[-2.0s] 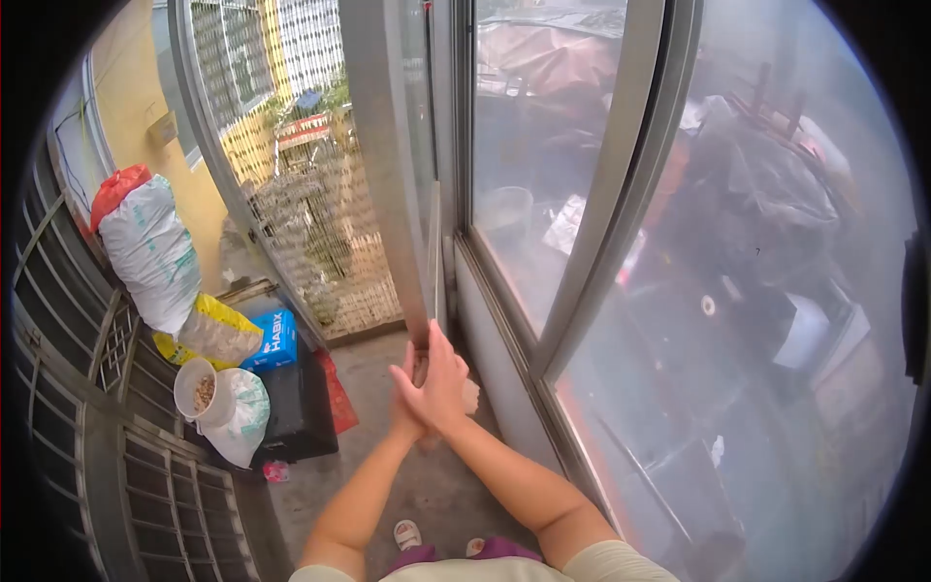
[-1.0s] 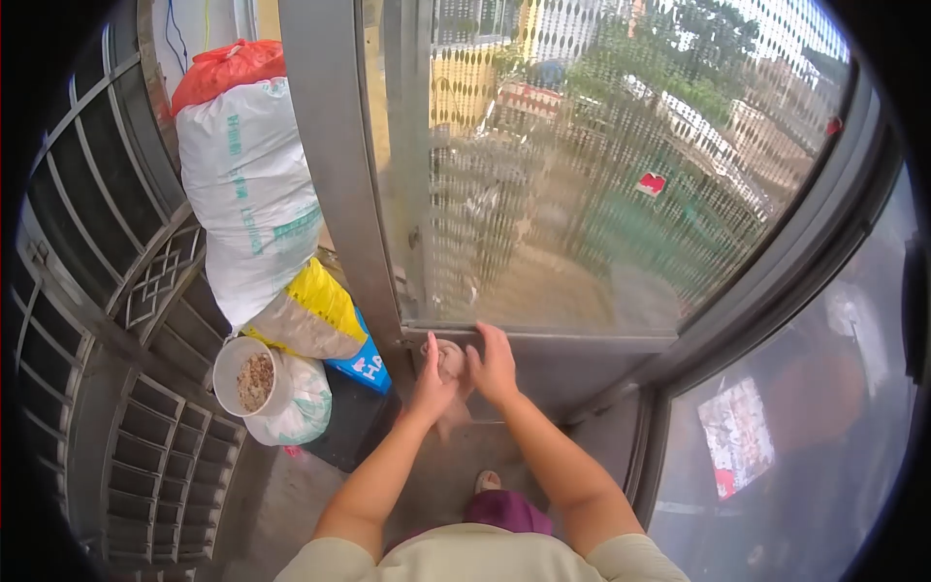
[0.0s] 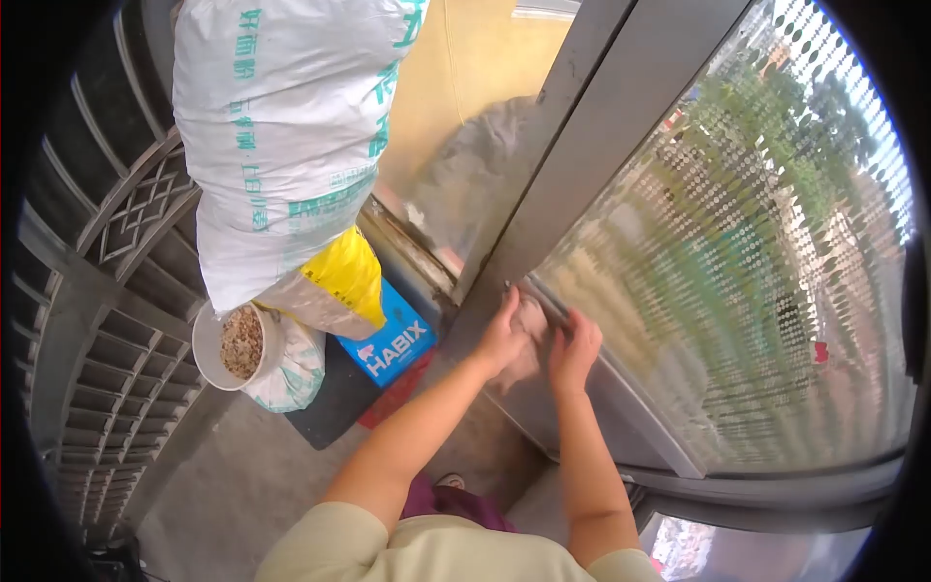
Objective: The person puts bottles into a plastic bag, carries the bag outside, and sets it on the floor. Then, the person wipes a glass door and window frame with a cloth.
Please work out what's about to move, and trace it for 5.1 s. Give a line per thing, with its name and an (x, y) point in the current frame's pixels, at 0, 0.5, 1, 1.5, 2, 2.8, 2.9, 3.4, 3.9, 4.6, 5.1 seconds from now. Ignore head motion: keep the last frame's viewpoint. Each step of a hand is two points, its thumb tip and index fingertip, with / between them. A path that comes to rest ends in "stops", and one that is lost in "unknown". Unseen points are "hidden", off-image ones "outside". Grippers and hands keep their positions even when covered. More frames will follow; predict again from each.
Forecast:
beige cleaning cloth: (524, 335) (515, 323) (496, 319) (501, 313) (500, 311) (532, 384) (557, 431) outside outside outside outside
left hand: (522, 337)/(506, 288) (513, 340)/(510, 293) (447, 315)/(452, 310) (435, 314)/(430, 296) (445, 330)/(443, 309) (523, 377)/(540, 390) (552, 426)/(562, 428) outside outside outside unknown
right hand: (561, 332)/(566, 310) (507, 345)/(522, 321) (502, 321)/(513, 307) (505, 323)/(517, 310) (505, 320)/(516, 305) (519, 418)/(542, 393) (549, 453)/(580, 432) outside outside outside outside

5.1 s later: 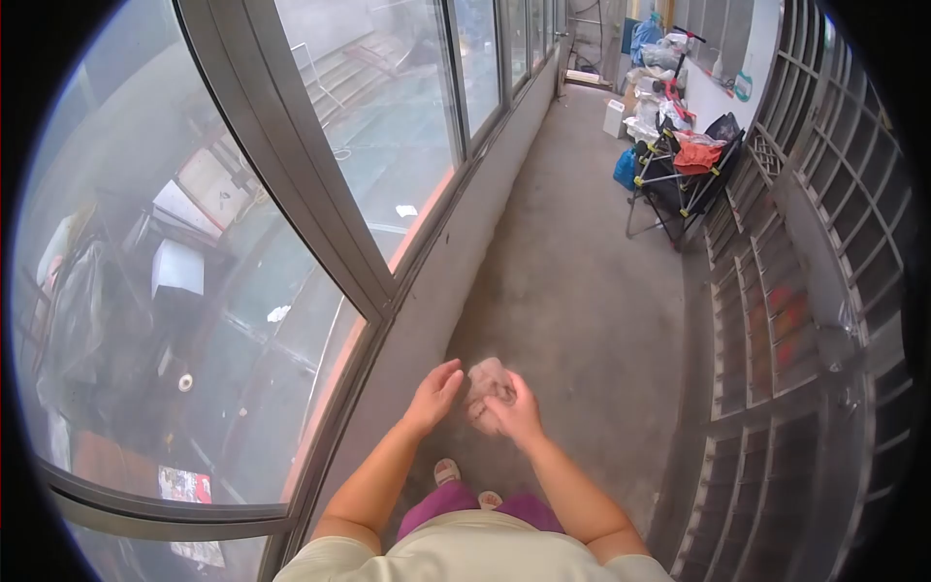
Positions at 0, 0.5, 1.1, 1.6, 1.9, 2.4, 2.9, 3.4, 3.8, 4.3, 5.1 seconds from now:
beige cleaning cloth: (487, 391) (442, 236) (431, 142) (411, 141) (421, 132) (451, 118) (465, 123) (478, 133) (490, 153) (579, 166) (812, 349)
metal-framed sliding window pane: (364, 116) (375, 74) (377, 56) (353, 52) (363, 46) (412, 32) (445, 28) (461, 34) (471, 37) (471, 37) hidden
left hand: (460, 373)/(458, 361) (364, 210)/(346, 186) (365, 175)/(353, 152) (374, 168)/(356, 147) (358, 168)/(343, 150) (409, 118)/(402, 109) (433, 94)/(432, 86) (447, 83)/(449, 73) (478, 139)/(475, 130) (583, 160)/(582, 163) (816, 343)/(817, 350)
right hand: (489, 397)/(501, 371) (443, 235)/(453, 215) (436, 138)/(440, 120) (415, 132)/(421, 111) (424, 122)/(430, 102) (455, 113)/(458, 100) (468, 120)/(471, 109) (483, 130)/(486, 118) (490, 149)/(498, 142) (587, 164)/(592, 159) (842, 389)/(851, 407)

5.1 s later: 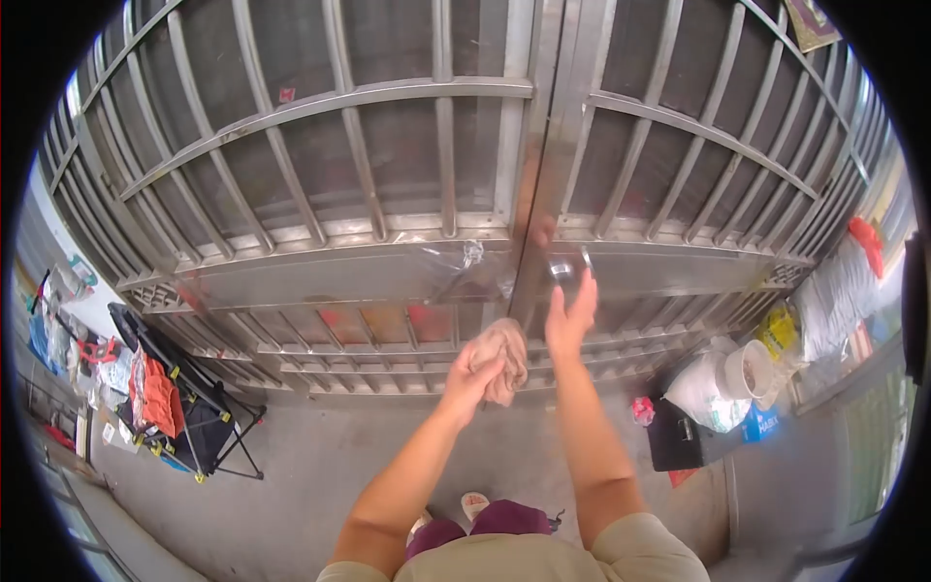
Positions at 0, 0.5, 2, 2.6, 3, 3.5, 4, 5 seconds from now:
beige cleaning cloth: (500, 359) (496, 344) (674, 275) (689, 213) (665, 185) (660, 158) stops
barred steel security door: (684, 240) (676, 251) (733, 320) stops
left hand: (500, 358)/(491, 338) (496, 331)/(500, 320) (675, 271)/(675, 261) (675, 206)/(675, 205) (639, 173)/(640, 176) (641, 163)/(643, 164) (648, 145)/(653, 142) (646, 142)/(654, 139)
right hand: (559, 290)/(590, 271) (576, 300)/(600, 281) (673, 279)/(689, 269) (694, 216)/(701, 213) (658, 184)/(664, 177) (659, 164)/(661, 152) stops

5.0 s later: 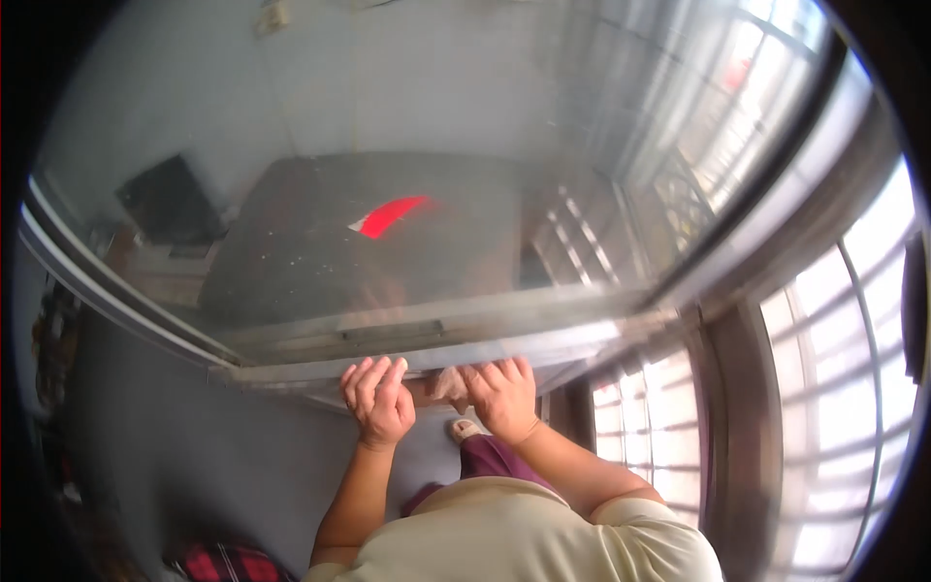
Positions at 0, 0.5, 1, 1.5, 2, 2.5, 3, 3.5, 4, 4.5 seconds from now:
beige cleaning cloth: (448, 386) (605, 360) (628, 326) (652, 329) (637, 342) (647, 347) (608, 356) (618, 347) (567, 365) (566, 405)
left hand: (393, 381)/(400, 362) (392, 385)/(404, 364) (398, 385)/(404, 361) (396, 389)/(408, 365) (392, 385)/(404, 360) (397, 386)/(405, 361) (394, 382)/(406, 357) (392, 385)/(403, 360) (393, 383)/(409, 357) (363, 403)/(373, 379)
right hand: (472, 390)/(466, 364) (632, 351)/(635, 336) (613, 329)/(622, 310) (641, 338)/(654, 323) (647, 342)/(660, 324) (653, 333)/(654, 328) (628, 341)/(663, 332) (640, 330)/(639, 324) (594, 356)/(605, 338) (557, 409)/(576, 386)

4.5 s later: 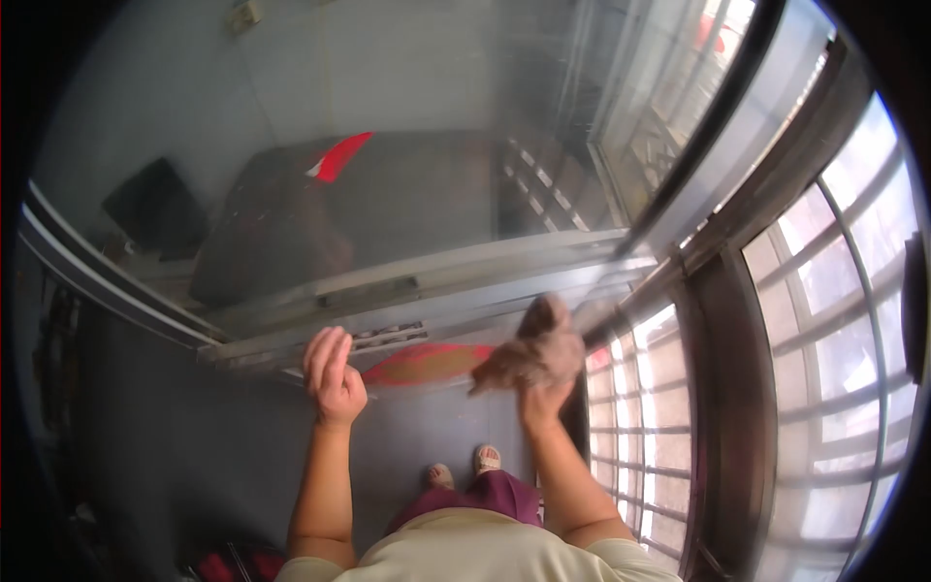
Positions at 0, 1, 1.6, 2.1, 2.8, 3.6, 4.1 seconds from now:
beige cleaning cloth: (535, 354) (273, 350) (261, 364) (306, 363) (224, 361) (281, 376) (289, 369)
left hand: (336, 359)/(343, 333) (169, 357)/(167, 333) (167, 359)/(172, 341) (174, 367)/(171, 352) (193, 377)/(188, 360) (187, 383)/(184, 369) (194, 392)/(193, 379)
right hand: (526, 357)/(545, 333) (286, 359)/(276, 336) (273, 363)/(263, 341) (322, 348)/(316, 325) (224, 382)/(220, 361) (276, 371)/(283, 355) (283, 371)/(283, 353)

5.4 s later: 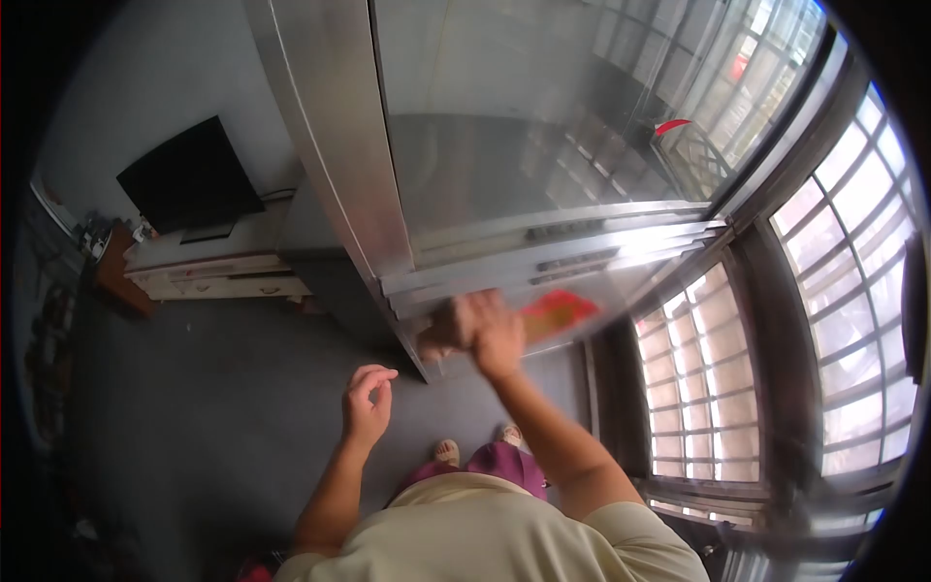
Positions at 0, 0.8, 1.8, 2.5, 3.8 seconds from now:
beige cleaning cloth: (448, 327) (434, 333) (521, 319) (545, 259) (654, 236)
left hand: (385, 383)/(393, 375) (419, 355)/(415, 338) (481, 331)/(503, 312) (528, 280)/(537, 259) (641, 251)/(649, 231)
right hand: (476, 328)/(473, 297) (422, 362)/(411, 339) (539, 340)/(547, 299) (601, 350)/(597, 332) (655, 352)/(653, 344)

